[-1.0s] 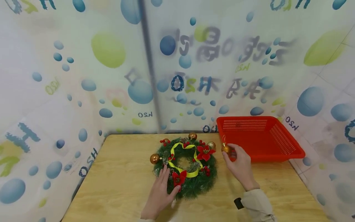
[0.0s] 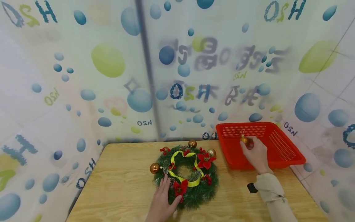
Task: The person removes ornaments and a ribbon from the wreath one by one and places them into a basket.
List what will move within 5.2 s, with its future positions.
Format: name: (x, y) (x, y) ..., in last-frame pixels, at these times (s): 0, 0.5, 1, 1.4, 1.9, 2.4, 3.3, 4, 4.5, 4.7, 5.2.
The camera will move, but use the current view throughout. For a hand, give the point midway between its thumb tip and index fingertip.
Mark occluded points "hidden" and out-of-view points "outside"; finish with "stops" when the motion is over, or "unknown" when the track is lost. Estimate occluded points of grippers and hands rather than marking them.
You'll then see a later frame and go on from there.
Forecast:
small gold ball ornament: (244, 140) (251, 137) (256, 135) (251, 160) stops
right hand: (241, 141) (246, 137) (253, 135) (257, 137) (256, 139) (247, 145) (231, 159) (217, 172) (211, 179) (209, 180) (203, 186)

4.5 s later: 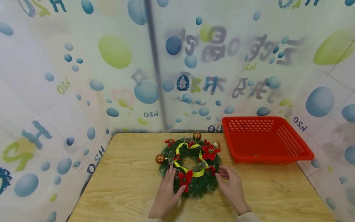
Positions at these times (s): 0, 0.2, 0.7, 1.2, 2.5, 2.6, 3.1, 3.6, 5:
small orange-gold ball ornament: hidden hidden hidden hidden (192, 194) (192, 194) (192, 195) (191, 194) (208, 187)
large shiny copper ball ornament: (160, 159) (160, 159) (160, 159) (160, 161) (169, 181) (169, 181) (173, 181) (171, 180) (185, 186)
left hand: (177, 177) (177, 176) (177, 176) (179, 178) (191, 186) (192, 186) (177, 171) (172, 170) (180, 183)
right hand: (214, 171) (212, 173) (207, 178) (206, 178) (208, 162) (208, 162) (209, 177) (195, 188) (203, 177)

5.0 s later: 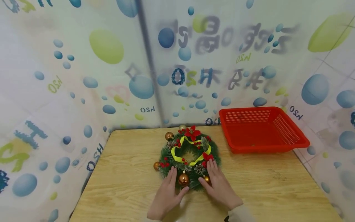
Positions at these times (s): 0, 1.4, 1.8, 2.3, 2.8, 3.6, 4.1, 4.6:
small orange-gold ball ornament: (206, 179) (214, 172) (214, 172) (212, 171) (210, 168) (216, 165) (220, 158) (231, 145)
large shiny copper ball ornament: (184, 179) (192, 178) stops
left hand: (179, 177) (178, 172) (171, 168) (174, 171) (172, 171) (177, 172) stops
right hand: (201, 170) (211, 167) (212, 172) (209, 172) (208, 169) (214, 166) (217, 160) (229, 147)

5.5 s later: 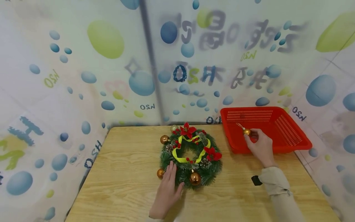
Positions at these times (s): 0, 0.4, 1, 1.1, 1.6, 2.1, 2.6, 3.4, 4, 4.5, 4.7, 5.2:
small orange-gold ball ornament: (247, 132) (254, 127) (249, 138) stops
left hand: (176, 174) (175, 174) (175, 174) (175, 174) (175, 175) (175, 175) (175, 175) (174, 175) (175, 175) (169, 165) (166, 159) (170, 159)
right hand: (245, 133) (252, 129) (260, 123) (261, 125) (260, 130) (251, 134) (238, 141) (220, 151) (212, 162) (211, 169) (211, 171) (206, 176)

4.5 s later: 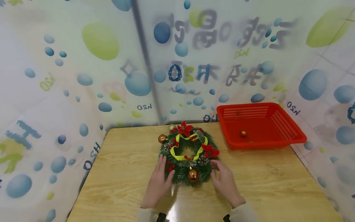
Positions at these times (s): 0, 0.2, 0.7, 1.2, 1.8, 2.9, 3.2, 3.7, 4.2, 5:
large shiny copper ball ornament: (193, 176) (193, 176) (193, 175) (197, 175) (207, 170) (211, 164) (212, 163) stops
left hand: (167, 164) (164, 158) (168, 157) (169, 162) (175, 172) (182, 182) (183, 183) (173, 175) (174, 161) (175, 164)
right hand: (208, 165) (208, 167) (204, 172) (204, 167) (206, 157) unknown

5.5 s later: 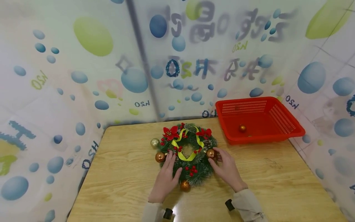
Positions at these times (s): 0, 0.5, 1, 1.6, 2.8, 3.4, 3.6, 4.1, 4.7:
large shiny copper ball ornament: (211, 154) (209, 150) (208, 145) (205, 144) (228, 123) (243, 116) (245, 116) (255, 112) (246, 130)
right hand: (208, 154) (206, 151) (204, 146) (201, 144) (226, 124) (241, 116) (243, 116) (253, 113) (258, 114)

